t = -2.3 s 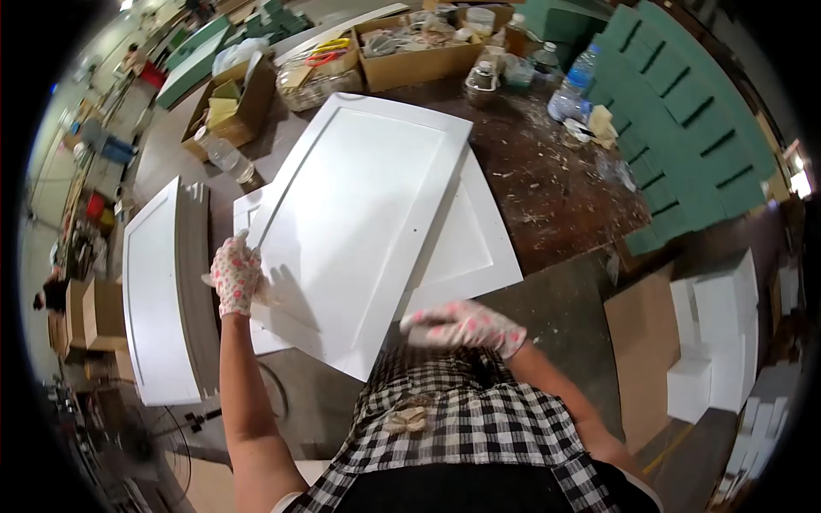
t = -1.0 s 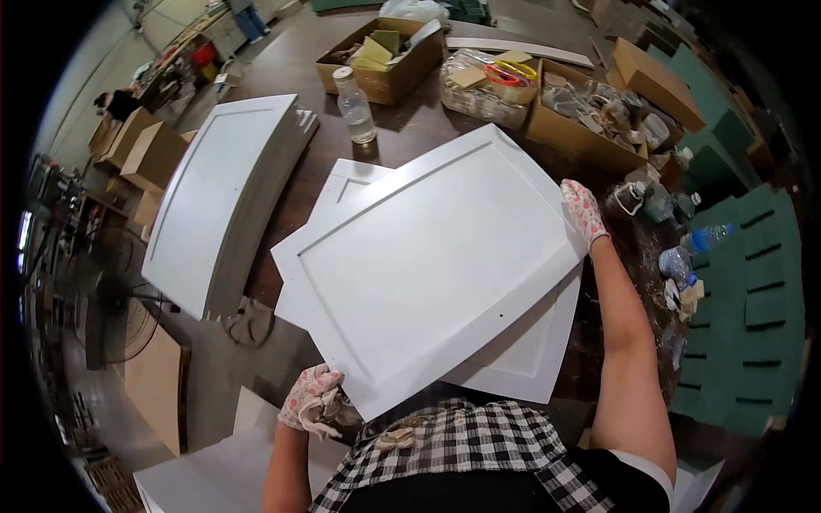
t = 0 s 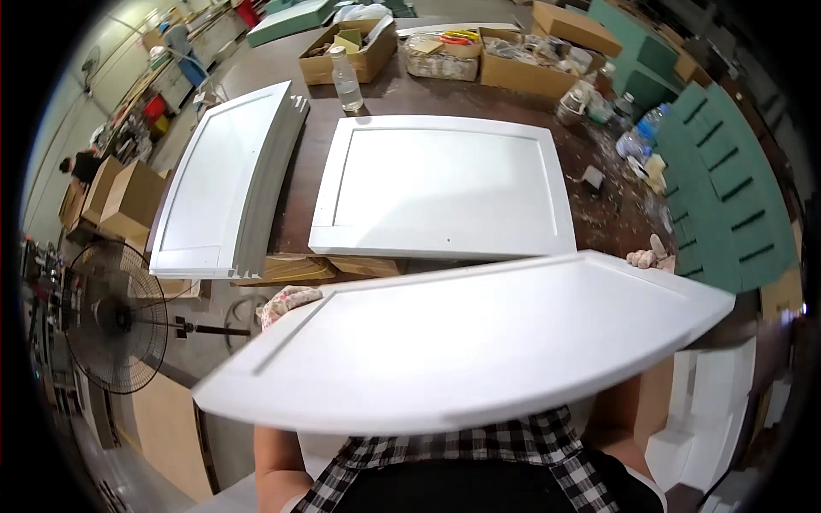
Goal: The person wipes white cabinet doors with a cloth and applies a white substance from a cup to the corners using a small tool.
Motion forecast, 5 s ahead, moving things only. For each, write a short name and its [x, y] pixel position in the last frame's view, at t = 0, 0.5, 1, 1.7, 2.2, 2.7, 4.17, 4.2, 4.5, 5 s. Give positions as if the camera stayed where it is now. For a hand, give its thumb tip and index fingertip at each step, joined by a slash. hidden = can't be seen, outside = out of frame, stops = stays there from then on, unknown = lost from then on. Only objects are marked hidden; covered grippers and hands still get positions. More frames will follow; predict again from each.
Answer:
white cabinet door: [462, 340] [453, 340] [454, 211] [446, 194] [445, 215] [420, 176] [433, 212] [435, 213] [434, 210] [426, 204]
beige wiping cloth: [267, 314] [263, 300] [303, 283] [311, 261] [305, 177] [442, 168] [541, 140] [538, 144] [448, 184] [559, 248]
left hand: [298, 308]/[299, 296] [303, 282]/[305, 263] [297, 249]/[292, 240] [322, 219]/[308, 210] [289, 140]/[293, 136] [373, 180]/[359, 158] [325, 222]/[302, 207] [322, 222]/[300, 206] [309, 220]/[290, 207] [300, 219]/[281, 207]
right hand: [661, 265]/[654, 235] [643, 306]/[641, 281] [673, 239]/[665, 218] [564, 176]/[568, 171] [565, 198]/[578, 188] [452, 168]/[453, 139] [519, 139]/[522, 128] [523, 144]/[527, 131] [451, 191]/[449, 163] [542, 272]/[547, 242]

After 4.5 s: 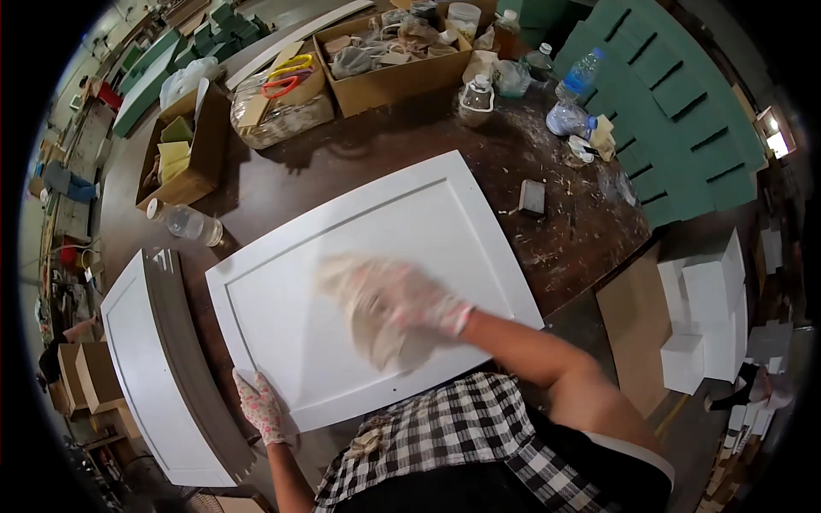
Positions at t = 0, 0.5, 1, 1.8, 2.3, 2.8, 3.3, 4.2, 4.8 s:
white cabinet door: [366, 289] [354, 280] [359, 291] [372, 290] [356, 305] [364, 277] [375, 266] [368, 302] [374, 291]
beige wiping cloth: [366, 308] [520, 309] [504, 324] [399, 356] [375, 384] [274, 403] [260, 381] [411, 202] [490, 261]
left hand: [256, 374]/[232, 367] [247, 375]/[225, 369] [242, 369]/[220, 364] [248, 368]/[237, 351] [251, 370]/[243, 350] [386, 402]/[376, 382] [396, 404]/[399, 387] [385, 404]/[382, 390] [367, 411]/[358, 389]
right hand: [373, 316]/[354, 276] [509, 343]/[504, 313] [493, 353]/[491, 325] [381, 400]/[365, 380] [376, 417]/[364, 398] [303, 422]/[270, 414] [291, 414]/[261, 406] [388, 213]/[391, 184] [503, 280]/[484, 260]

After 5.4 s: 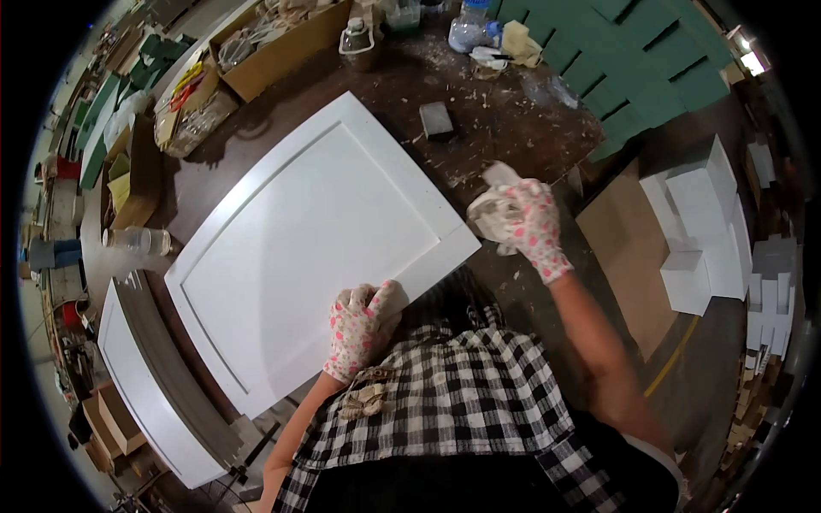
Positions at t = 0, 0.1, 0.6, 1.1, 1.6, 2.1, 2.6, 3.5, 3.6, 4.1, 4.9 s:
white cabinet door: [314, 246] [313, 245] [312, 246] [309, 253] [303, 254] [305, 254] [294, 258] [309, 251] [296, 253] [312, 250] [293, 254]
beige wiping cloth: [494, 212] [509, 206] [492, 212] [467, 220] [461, 237] [507, 270] [441, 245] [386, 267] [434, 216] [529, 140] [534, 142]
left hand: [392, 318]/[390, 283] [392, 314]/[388, 279] [400, 312]/[392, 271] [428, 297]/[421, 256] [414, 297]/[405, 256] [412, 289]/[401, 260] [196, 336]/[178, 336] [217, 326]/[195, 323] [217, 327]/[196, 323] [204, 332]/[186, 330] [403, 138]/[413, 124]
right hand: [492, 212]/[505, 192] [501, 210]/[512, 187] [475, 233]/[480, 200] [454, 259]/[454, 225] [445, 268]/[439, 234] [504, 288]/[505, 275] [426, 267]/[419, 238] [370, 295]/[364, 271] [422, 247]/[420, 224] [528, 135]/[533, 114] [501, 69]/[494, 52]

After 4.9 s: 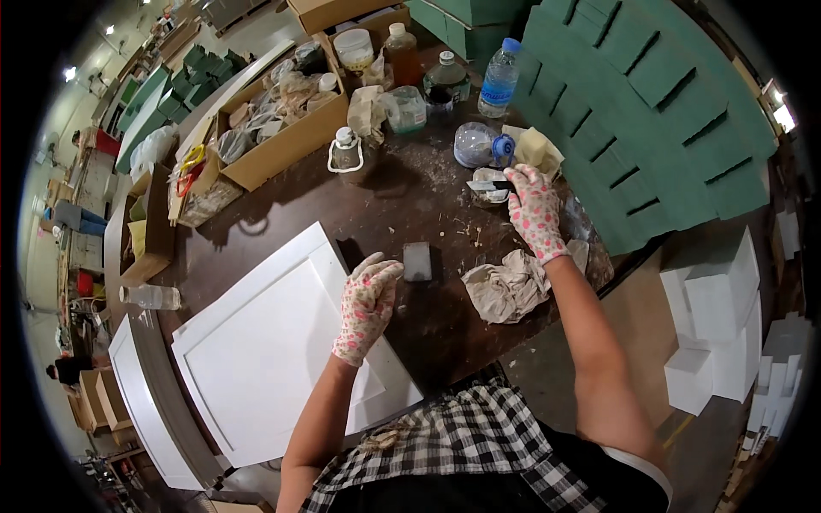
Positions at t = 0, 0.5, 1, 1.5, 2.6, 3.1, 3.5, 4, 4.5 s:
small black-handled blade tool: [495, 185] [512, 182] [451, 225] [444, 229] [431, 254] [331, 382] [316, 446] [305, 464] [324, 474]
small clear jug with white cap and handle: [346, 154] [346, 154] [311, 141] [299, 174] stops
clear cup of white paste: hidden hidden [361, 156] [361, 156] [412, 301] [344, 382] [333, 441] [340, 455] [345, 465]
left hand: [390, 280]/[400, 268] [344, 174]/[324, 149] [300, 143]/[304, 116] [376, 176]/[356, 131] [423, 329]/[360, 275] [378, 400]/[334, 347] [369, 454]/[338, 411] [374, 467]/[345, 424] [383, 473]/[352, 434]
right hand: [514, 190]/[509, 168] [519, 206]/[514, 203] [460, 251]/[457, 249] [463, 257]/[449, 247] [438, 284]/[441, 263] [388, 372]/[379, 363] [376, 440]/[363, 431] [364, 457]/[348, 449] [372, 465]/[369, 459]

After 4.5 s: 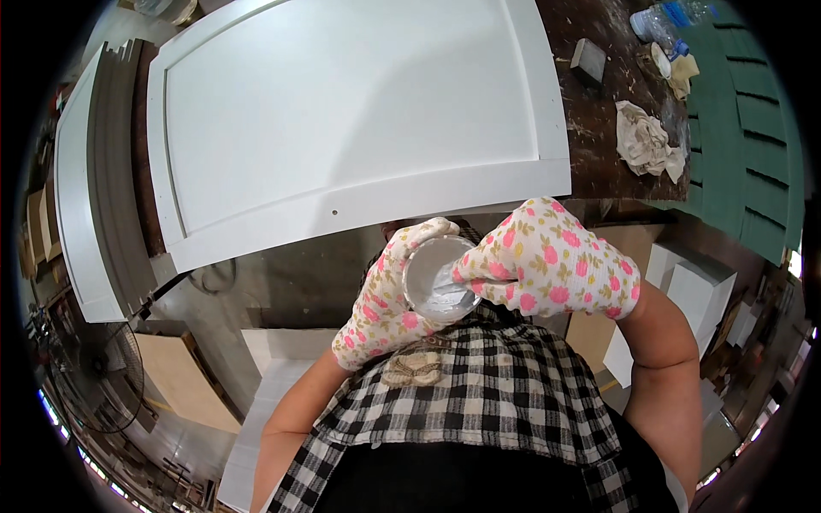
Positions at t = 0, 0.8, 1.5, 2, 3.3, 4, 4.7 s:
small black-handled blade tool: [452, 285] [572, 214] [539, 179] [538, 178] [537, 178] [536, 180] [490, 265]
clear cup of white paste: [441, 278] [474, 269] [469, 231] [480, 230] [475, 232] [472, 230] [472, 254]
left hand: [459, 311]/[445, 226] [467, 300]/[467, 217] [461, 264]/[458, 187] [467, 258]/[468, 186] [464, 264]/[462, 187] [462, 264]/[458, 186] [467, 283]/[455, 207]
right hand: [483, 288]/[469, 276] [590, 244]/[582, 222] [557, 207]/[549, 179] [559, 207]/[550, 186] [558, 208]/[548, 180] [555, 208]/[546, 180] [518, 277]/[505, 257]

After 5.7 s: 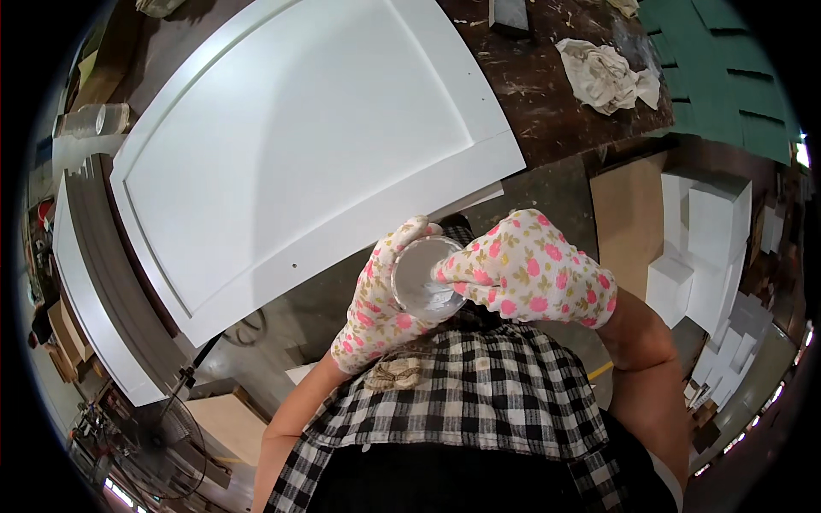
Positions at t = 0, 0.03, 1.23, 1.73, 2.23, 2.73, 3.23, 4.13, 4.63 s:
white cabinet door: [305, 141] [305, 141] [305, 141] [305, 141] [305, 141] [268, 136] [256, 148] [227, 177] [225, 195]
small black-handled blade tool: [443, 292] [443, 293] [552, 163] [523, 152] [466, 77] [519, 106] [460, 138] [311, 242] [339, 222]
clear cup of white paste: [428, 278] [429, 278] [409, 243] [423, 230] [428, 221] [349, 245] [359, 232] [209, 326] [207, 337]
left hand: [448, 303]/[426, 227] [447, 303]/[426, 228] [425, 260]/[399, 197] [442, 258]/[411, 182] [450, 246]/[417, 171] [385, 256]/[333, 204] [388, 247]/[327, 199] [228, 350]/[197, 289] [221, 363]/[197, 305]
right hand: [468, 288]/[452, 276] [469, 289]/[454, 276] [565, 189]/[551, 162] [544, 171]/[534, 145] [498, 93]/[476, 75] [535, 127]/[513, 106] [484, 161]/[462, 130] [326, 266]/[317, 236] [350, 249]/[349, 215]

